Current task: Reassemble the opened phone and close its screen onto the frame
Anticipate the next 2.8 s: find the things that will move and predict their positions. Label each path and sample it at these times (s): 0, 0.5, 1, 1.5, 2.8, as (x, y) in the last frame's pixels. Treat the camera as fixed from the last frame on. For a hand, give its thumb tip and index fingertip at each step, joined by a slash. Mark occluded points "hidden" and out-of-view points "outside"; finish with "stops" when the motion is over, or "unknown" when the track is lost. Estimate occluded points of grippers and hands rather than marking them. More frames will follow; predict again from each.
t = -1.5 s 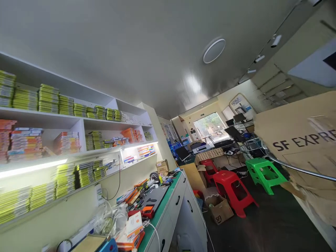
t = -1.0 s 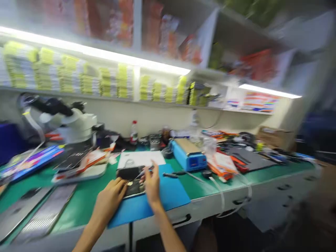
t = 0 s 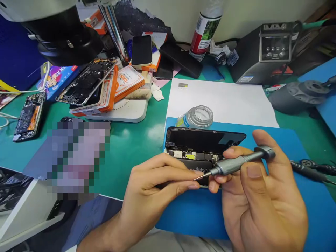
gray precision screwdriver: (237, 163) (235, 163) (238, 161) (241, 158) (223, 152)
left hand: (196, 181)/(206, 178) (197, 184)/(202, 180) (184, 171)/(194, 170) (179, 161)/(189, 156) (180, 162)/(190, 158)

